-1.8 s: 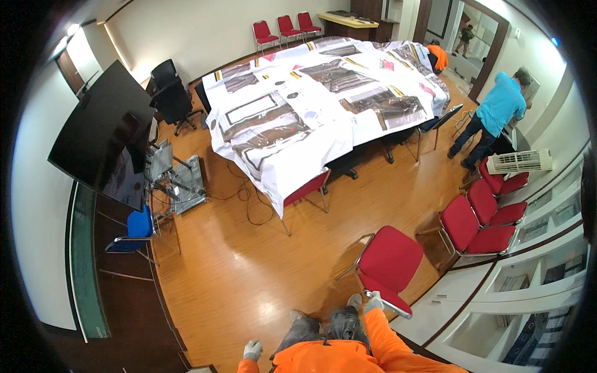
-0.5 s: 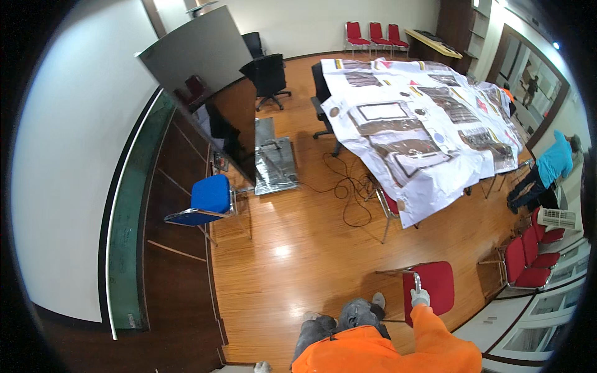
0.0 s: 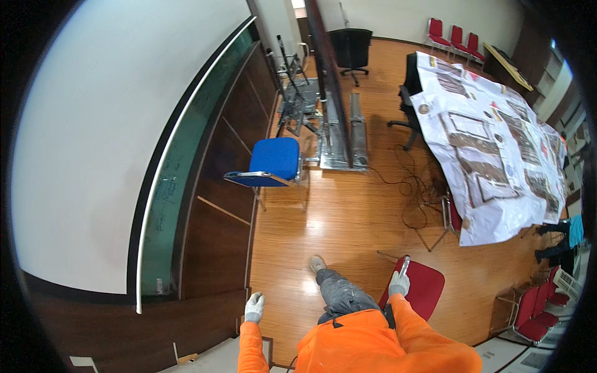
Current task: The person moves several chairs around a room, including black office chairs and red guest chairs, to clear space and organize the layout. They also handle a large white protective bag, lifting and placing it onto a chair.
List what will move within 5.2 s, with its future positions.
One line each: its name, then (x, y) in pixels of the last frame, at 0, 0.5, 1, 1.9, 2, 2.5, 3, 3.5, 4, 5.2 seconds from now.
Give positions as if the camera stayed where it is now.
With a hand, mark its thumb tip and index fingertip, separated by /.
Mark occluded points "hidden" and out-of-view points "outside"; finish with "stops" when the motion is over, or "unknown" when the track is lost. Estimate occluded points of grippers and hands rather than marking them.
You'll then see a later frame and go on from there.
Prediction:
red guest chair: (413, 288) (360, 234) (323, 189) (341, 172) stops
large white printed plastic banner: (527, 154) (527, 154) (527, 154) (527, 154) (527, 154) (527, 154) (527, 154) (527, 154) (527, 154) (530, 172)
left hand: (263, 298)/(261, 294) (240, 302)/(240, 301) (227, 285)/(227, 283) (260, 234)/(261, 232) (286, 237)/(286, 236) (426, 257)/(426, 249) (501, 232)/(507, 217) (530, 229)/(534, 216) (549, 224)/(546, 220) (538, 211)/(537, 211)
right hand: (396, 271)/(398, 278) (321, 225)/(328, 232) (316, 225)/(321, 222) (306, 229)/(313, 215) (334, 262)/(343, 254) (449, 322)/(447, 322) (463, 328)/(456, 330) (467, 323)/(463, 324) (547, 268)/(546, 267) (560, 221)/(559, 226)

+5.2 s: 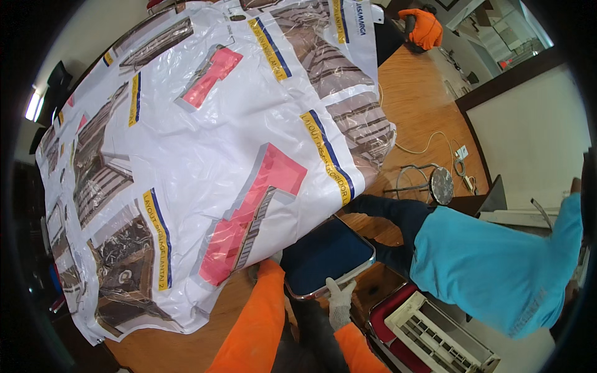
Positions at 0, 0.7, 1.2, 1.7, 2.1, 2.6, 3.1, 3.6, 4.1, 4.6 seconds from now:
dark blue guest chair: (326, 259) (347, 261) (341, 261) (325, 260) (320, 264) stops
large white printed plastic banner: (219, 149) (213, 130) (218, 139) (229, 121) (215, 129) (188, 182) (147, 184) (148, 186) (155, 188) (180, 182)
left hand: (263, 236)/(267, 229) (303, 253)/(309, 243) (304, 259)/(311, 246) (274, 212)/(288, 200) (283, 214)/(298, 205) (246, 311)/(256, 305) (161, 291)/(167, 288) (132, 296)/(139, 292) (132, 293)/(139, 287) (132, 317)/(138, 309)
right hand: (330, 279)/(345, 278) (330, 274)/(329, 274) (314, 273)/(313, 273) (309, 273)/(330, 267) (246, 289)/(253, 276) (264, 260)/(273, 249) (253, 220)/(248, 226) (249, 212)/(243, 218) (256, 220)/(253, 225) (314, 266)/(337, 257)

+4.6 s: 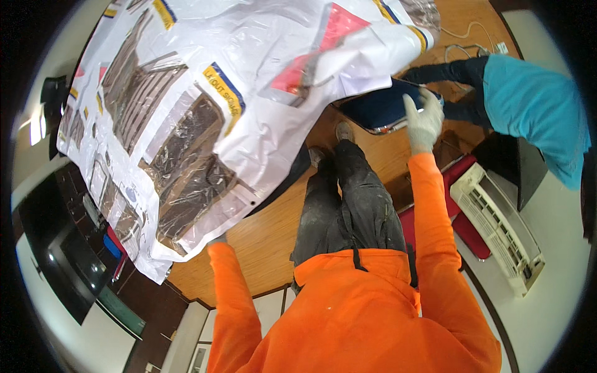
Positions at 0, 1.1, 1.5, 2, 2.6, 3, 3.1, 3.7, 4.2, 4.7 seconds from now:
dark blue guest chair: (384, 106) (368, 108) (363, 110) (380, 101) hidden hidden hidden hidden hidden hidden
large white printed plastic banner: (233, 70) (245, 54) (241, 47) (248, 37) (257, 35) (255, 39) (254, 39) (275, 32) (269, 27) (269, 27)
left hand: (201, 219)/(206, 208) (244, 188)/(250, 177) (244, 206)/(241, 192) (288, 141)/(285, 126) (296, 177)/(298, 169) (302, 187)/(308, 183) (304, 185)/(308, 192) (396, 132)/(391, 105) (384, 135)/(382, 114) (395, 110)/(379, 108)
right hand: (405, 100)/(422, 94) (365, 121)/(368, 118) (369, 116)/(365, 118) (355, 96)/(323, 101) (417, 105)/(414, 108) (411, 126)/(414, 134) (412, 123)/(418, 130) (429, 104)/(425, 93) (473, 47)/(470, 46) outside

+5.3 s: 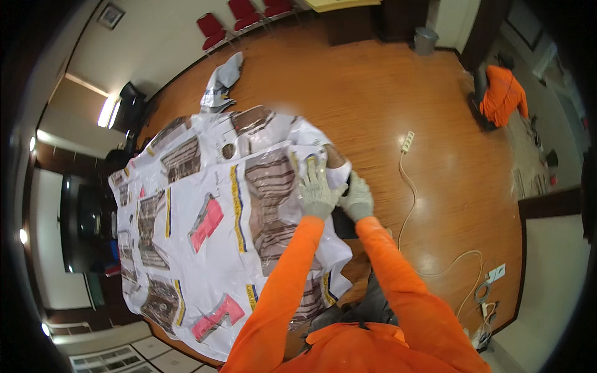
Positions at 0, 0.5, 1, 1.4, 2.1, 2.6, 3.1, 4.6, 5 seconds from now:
large white printed plastic banner: (229, 256) (234, 239) (231, 243) (233, 241) (230, 247) (230, 249) (206, 255) stops
black office chair with armrests: (343, 216) (357, 183) (362, 176) (396, 176) (417, 166) (424, 150) (405, 114) (319, 30) (289, 35)
left hand: (340, 188)/(321, 161) (331, 165)/(327, 153) (326, 147)/(321, 136) (329, 162)/(327, 145) (325, 182)/(321, 174) (309, 194)/(305, 183) (306, 215)/(287, 220) (328, 40)/(334, 55) (295, 51)/(301, 59)
right hand: (335, 196)/(354, 171) (339, 198)/(352, 176) (382, 191)/(395, 174) (428, 198)/(441, 185) (482, 182)/(492, 182) (473, 173)/(484, 172) (437, 135)/(449, 142) (336, 30)/(353, 30) (314, 16)/(321, 18)

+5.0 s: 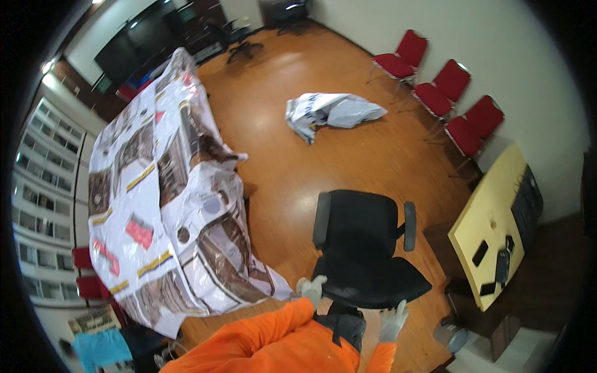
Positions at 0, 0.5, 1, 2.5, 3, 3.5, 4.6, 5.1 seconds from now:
black office chair with armrests: (366, 250) (329, 169) (267, 100) (270, 17) (280, 1) outside outside outside
left hand: (323, 276)/(318, 282) (295, 221)/(288, 226) (256, 163)/(254, 172) (254, 39)/(251, 46) (272, 17)/(272, 17) (278, 7)/(277, 7) (278, 9)/(278, 12) (251, 14)/(250, 17)
right hand: (393, 298)/(404, 292) (381, 200)/(404, 206) (327, 125)/(350, 128) (296, 41)/(309, 49) (298, 22)/(297, 28) (294, 14)/(294, 18) (330, 1)/outside (334, 1)/outside

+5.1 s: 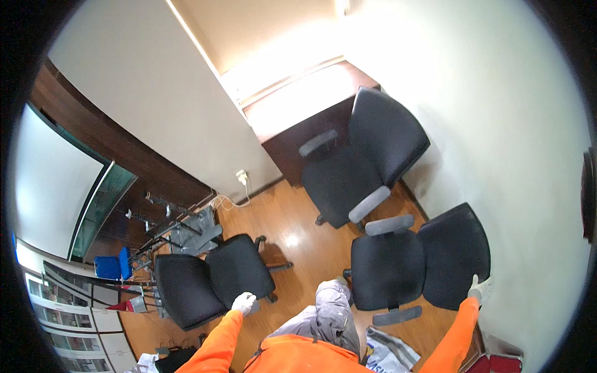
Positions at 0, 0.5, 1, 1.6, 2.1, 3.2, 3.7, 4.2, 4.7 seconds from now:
black office chair with armrests: (420, 266) (418, 225) (406, 156) (406, 156) (406, 156) (406, 156) hidden hidden hidden
beige roller blind: (257, 33) (257, 33) (257, 33) (257, 33) (257, 33) outside outside outside outside
blind pull cord with white weight: hidden (346, 9) (346, 9) (346, 9) (352, 13) (350, 13) (374, 28) (327, 12) (341, 8)
left hand: (256, 295)/(254, 294) (275, 236)/(273, 234) (241, 174)/(240, 172) (200, 87)/(199, 83) (206, 84)/(198, 84) (213, 84)/(205, 88) (211, 86)/(201, 86) stops
right hand: (477, 277)/(494, 276) (481, 240)/(495, 233) (365, 200)/(380, 197) (343, 34)/(351, 34) outside outside outside/(356, 6) outside outside

